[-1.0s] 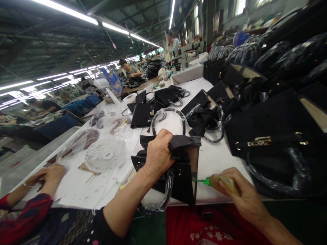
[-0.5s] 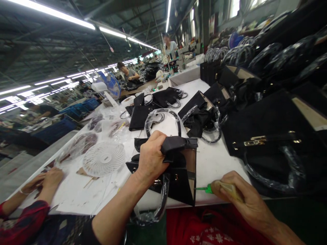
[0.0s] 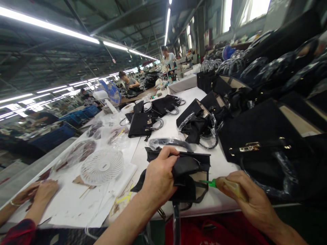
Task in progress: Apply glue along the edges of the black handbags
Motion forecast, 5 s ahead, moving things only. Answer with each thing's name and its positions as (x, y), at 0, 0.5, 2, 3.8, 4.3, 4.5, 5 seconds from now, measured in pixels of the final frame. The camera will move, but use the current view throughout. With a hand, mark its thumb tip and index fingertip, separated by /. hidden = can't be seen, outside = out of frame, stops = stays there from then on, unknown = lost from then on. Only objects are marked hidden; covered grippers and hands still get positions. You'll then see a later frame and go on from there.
black handbag with plastic-wrapped handles: (178, 178) (177, 179) (177, 180) (178, 189) (177, 188) (177, 187) (178, 186)
glue bottle with green nozzle: (229, 187) (232, 188) (237, 190) (239, 206) (239, 199) (239, 197) (239, 192)
left hand: (176, 171)/(182, 166) (173, 168)/(181, 163) (171, 173)/(177, 176) (166, 186)/(161, 186) (164, 183)/(163, 187) (167, 184)/(164, 185) (169, 183)/(164, 186)
right hand: (228, 187)/(227, 184) (231, 182)/(230, 184) (237, 190)/(234, 187) (239, 198)/(237, 202) unknown

